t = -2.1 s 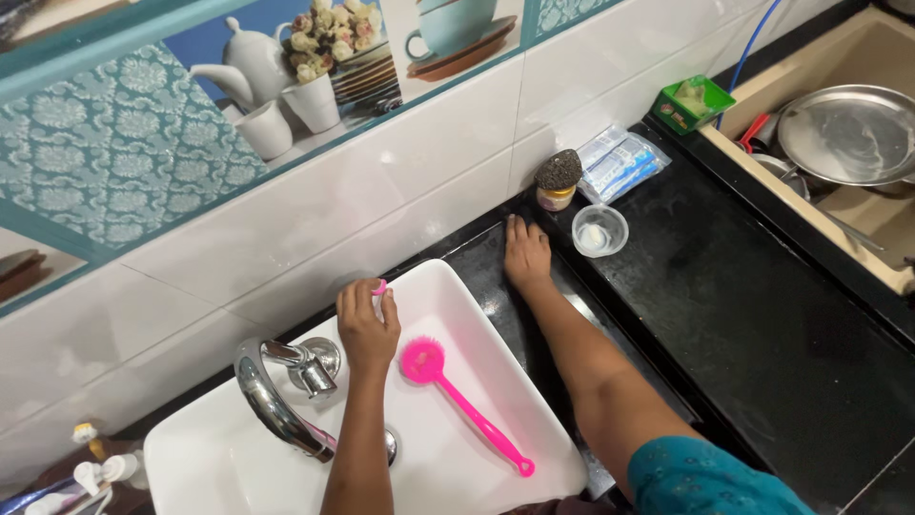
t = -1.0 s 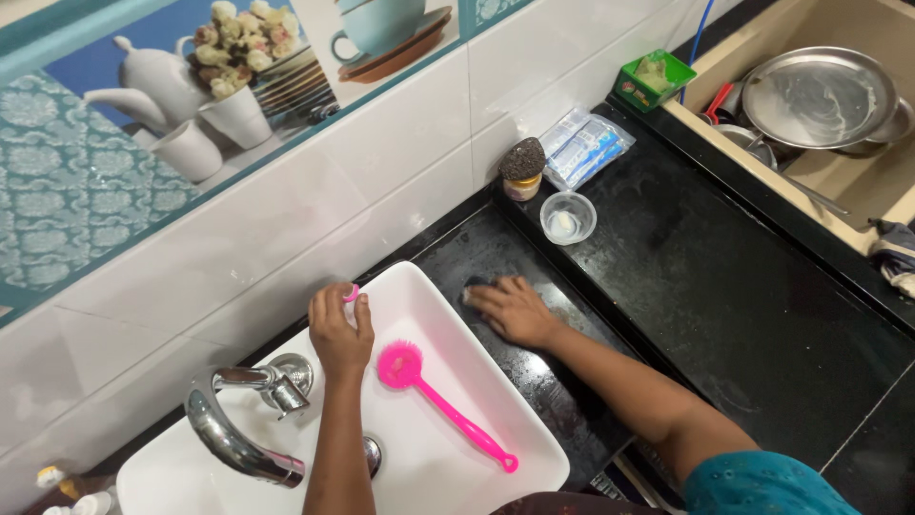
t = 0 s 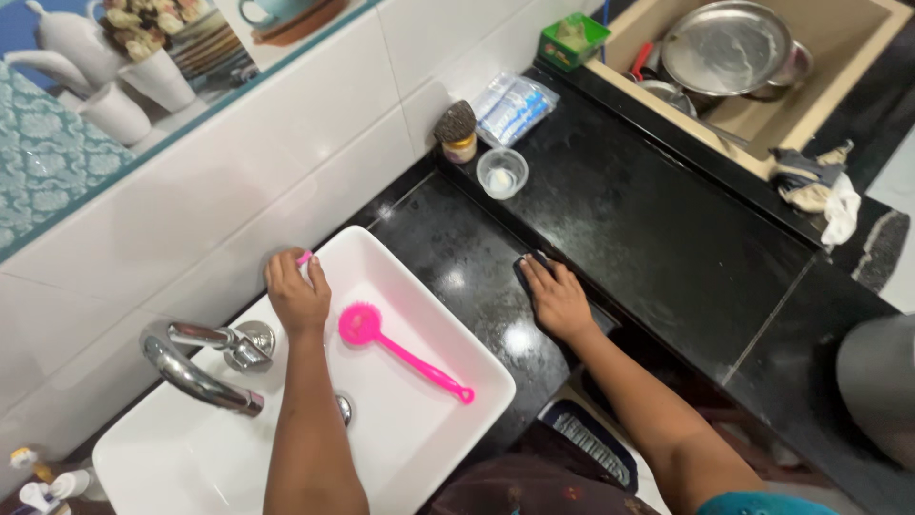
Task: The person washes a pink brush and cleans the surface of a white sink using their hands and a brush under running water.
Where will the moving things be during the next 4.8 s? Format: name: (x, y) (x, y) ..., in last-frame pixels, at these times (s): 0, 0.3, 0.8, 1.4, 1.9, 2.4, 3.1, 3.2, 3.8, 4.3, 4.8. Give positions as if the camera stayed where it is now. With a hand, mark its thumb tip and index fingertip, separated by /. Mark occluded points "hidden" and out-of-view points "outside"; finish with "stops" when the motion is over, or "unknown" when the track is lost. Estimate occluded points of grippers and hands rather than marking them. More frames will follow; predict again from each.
pink scrub brush: (396, 349) (396, 349) (396, 349) (396, 349) (396, 349) (396, 349) (396, 349) (396, 349) (417, 360) (403, 374) (408, 396)
navy and white striped cloth: (536, 269) (569, 308) (549, 356) (476, 329) (539, 408) (527, 384) (509, 349) (507, 344) (538, 331) stops
chrome tap handle: (243, 353) (243, 353) (243, 353) (243, 353) (243, 353) (243, 353) (243, 353) (243, 353) (254, 384) (259, 398) (229, 428)
left hand: (313, 258)/(303, 254) (317, 281)/(296, 242) (364, 296)/(323, 269) (450, 392)/(455, 362) (441, 378)/(439, 352) (418, 356)/(406, 327) (397, 361)/(389, 333) (398, 364)/(394, 337) (276, 405)/(265, 387) (250, 423)/(251, 416) (344, 398)/(346, 386)
right hand: (538, 291)/(524, 261) (560, 328)/(563, 297) (557, 346)/(546, 327) (462, 314)/(457, 300) (532, 364)/(520, 366) (404, 227)/(403, 256) (448, 315)/(462, 294) (480, 347)/(491, 318) (420, 402)/(408, 367) (406, 411)/(391, 384) (412, 442)/(395, 412)

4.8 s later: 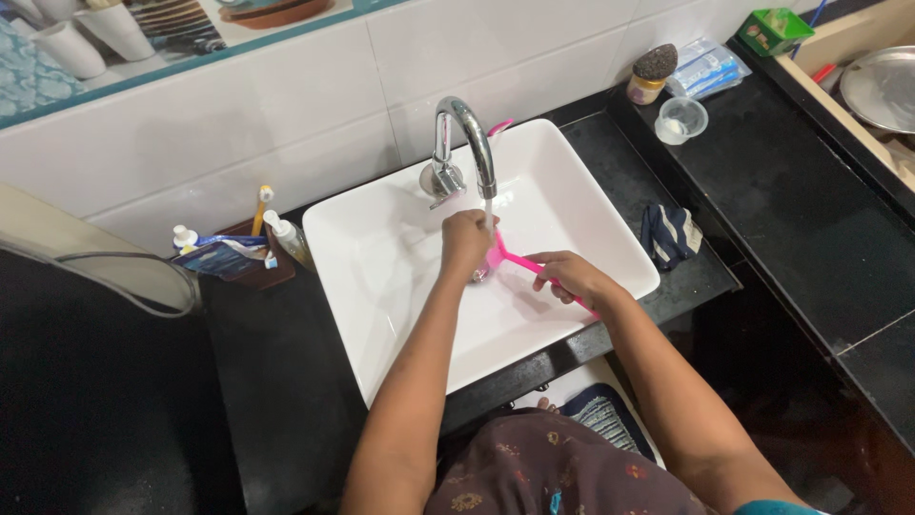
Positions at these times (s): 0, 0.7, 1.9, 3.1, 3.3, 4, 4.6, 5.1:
pink scrub brush: (526, 263) (543, 258) (592, 236) (612, 270) (606, 267) (463, 278) (511, 290) (497, 257)
left hand: (495, 230)/(498, 222) (500, 218)/(506, 215) (462, 185)/(472, 183) (504, 195)/(518, 192) (482, 197)/(493, 196) (384, 205)/(390, 204) (387, 275)/(397, 272) (401, 278)/(408, 278)
right hand: (543, 278)/(526, 259) (553, 264)/(541, 254) (599, 237)/(585, 228) (616, 263)/(620, 268) (611, 269)/(597, 266) (479, 293)/(452, 286) (524, 299)/(498, 293) (516, 265)/(488, 249)

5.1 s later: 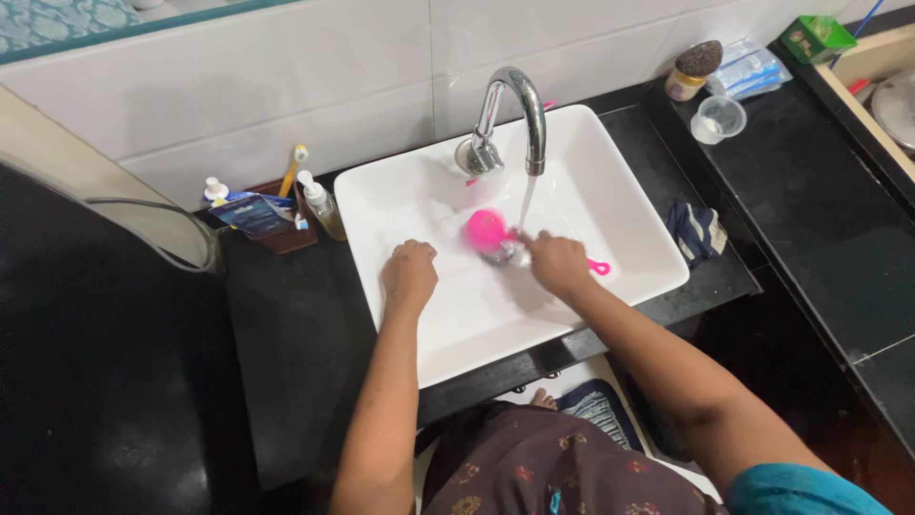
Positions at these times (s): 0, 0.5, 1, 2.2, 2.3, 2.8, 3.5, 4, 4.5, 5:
pink scrub brush: (523, 242) (609, 253) (599, 249) (582, 257) (593, 250) (575, 256) (563, 257) (578, 255) stops
soap pump bottle: (322, 206) (322, 206) (322, 206) (322, 206) (322, 206) (322, 206) (321, 194) (423, 184) (598, 274) (596, 255)
chrome tap handle: (482, 160) (482, 160) (482, 160) (482, 160) (482, 160) (501, 153) stops
left hand: (427, 255)/(434, 255) (500, 263)/(503, 243) (505, 265)/(499, 246) (499, 231)/(501, 216) (484, 226)/(487, 218) (509, 182)/(500, 149) (328, 179)/(306, 188) (410, 175)/(393, 156) (509, 231)/(502, 202) (504, 260)/(500, 236)
right hand: (543, 251)/(516, 233) (609, 261)/(597, 242) (593, 251)/(586, 242) (580, 261)/(574, 251) (590, 254)/(580, 241) (568, 262)/(558, 249) (563, 267)/(554, 246) (540, 271)/(539, 220) (551, 269)/(563, 200) (562, 229)/(588, 175)

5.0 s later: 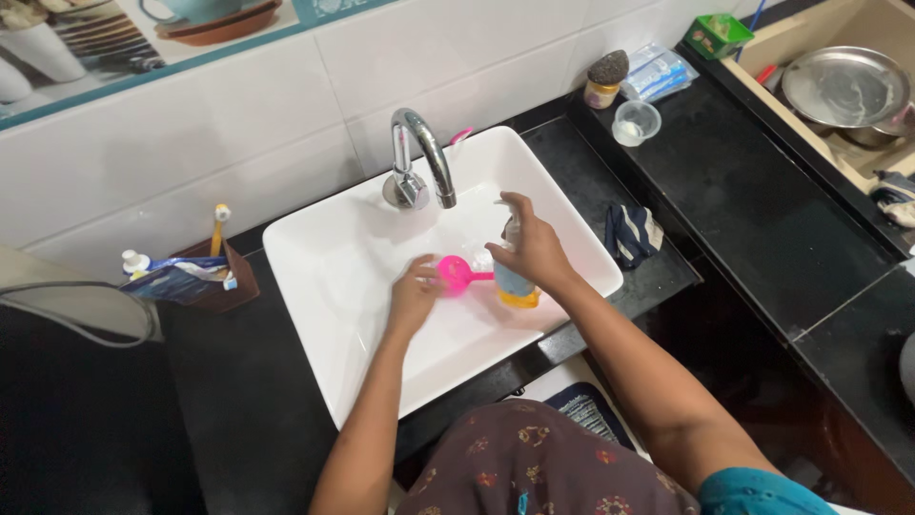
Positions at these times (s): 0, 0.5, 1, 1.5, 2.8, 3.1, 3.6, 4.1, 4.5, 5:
pink scrub brush: (486, 276) (486, 276) (486, 276) (486, 276) (495, 273) (495, 269) (523, 268) (537, 212) (511, 215) (423, 290)
soap pump bottle: (515, 272) (486, 285) (488, 283) (475, 277) (257, 237) stops
left hand: (445, 283)/(438, 260) (480, 305)/(477, 282) (478, 301)/(475, 278) (464, 298)/(436, 234) (267, 238)/(254, 244) (310, 241)/(295, 241) (376, 251)/(369, 243) (370, 256)/(367, 252) (362, 256)/(362, 256) (322, 279)/(322, 274)
right hand: (489, 248)/(504, 195) (469, 269)/(494, 205) (474, 264)/(520, 203) (472, 294)/(492, 234) (478, 269)/(481, 251) (506, 281)/(505, 265) (543, 264)/(517, 256) (536, 224)/(527, 219) (517, 227)/(501, 209) (452, 292)/(414, 281)

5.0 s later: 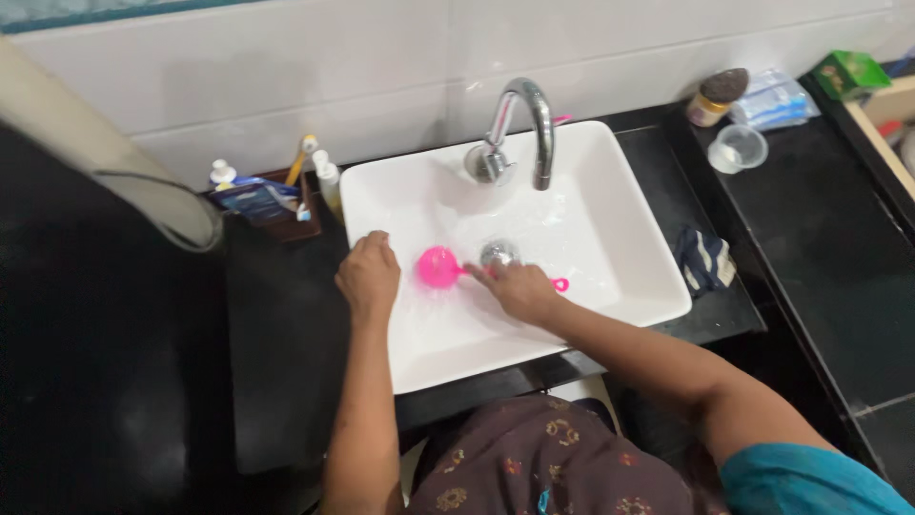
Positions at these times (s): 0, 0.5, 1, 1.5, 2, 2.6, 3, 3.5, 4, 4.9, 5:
pink scrub brush: (480, 273) (439, 294) (411, 232) (424, 279) (469, 216) (481, 230) (465, 186) (606, 231) (504, 266) (531, 267) (519, 254)
left hand: (384, 239)/(385, 234) (375, 244)/(377, 238) (365, 241)/(370, 234) (338, 248)/(352, 239) (358, 244)/(367, 239) (375, 243)/(379, 237) (375, 242)/(379, 236) (378, 243)/(382, 240) (377, 261)/(378, 256) (406, 287)/(405, 283) (403, 285)/(402, 282)
right hand: (502, 282)/(467, 262) (450, 298)/(438, 283) (422, 238)/(412, 217) (438, 287)/(420, 263) (487, 233)/(460, 199) (484, 234)/(472, 209) (472, 191)/(464, 160) (606, 235)/(598, 212) (508, 270)/(508, 269) (517, 273)/(488, 263) (495, 259)/(473, 244)

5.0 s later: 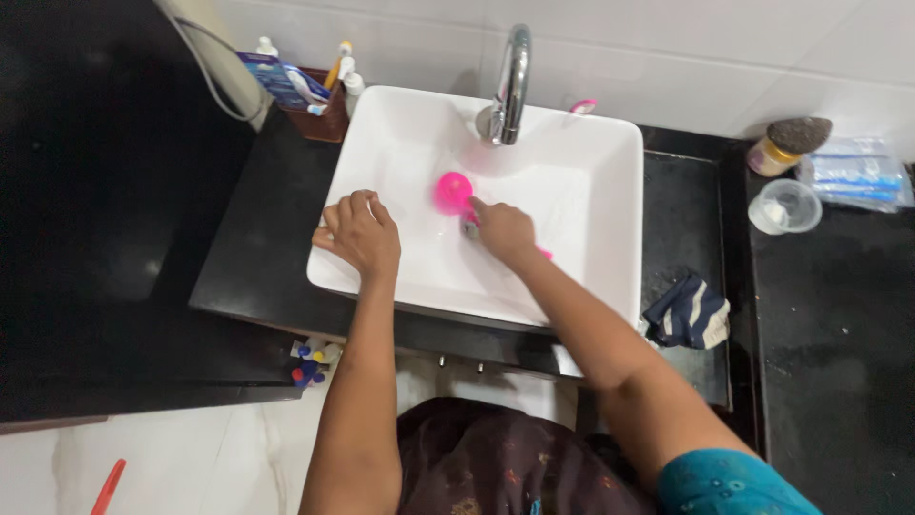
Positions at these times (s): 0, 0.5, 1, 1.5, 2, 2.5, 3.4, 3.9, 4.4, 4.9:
pink scrub brush: (488, 216) (442, 261) (637, 285) (619, 282) (635, 229) (575, 215) (515, 239) (581, 235) (589, 227) (583, 233)
left hand: (372, 200)/(372, 197) (326, 195)/(324, 192) (334, 193)/(333, 194) (398, 211)/(399, 205) (411, 223)/(412, 219) (414, 227)/(418, 225) (414, 230)/(419, 230) stops
right hand: (478, 222)/(465, 201) (455, 268)/(429, 259) (628, 288)/(625, 289) (612, 295)/(615, 300) (627, 248)/(628, 243) (566, 224)/(566, 227) (524, 245)/(510, 229) (589, 243)/(564, 213) stops

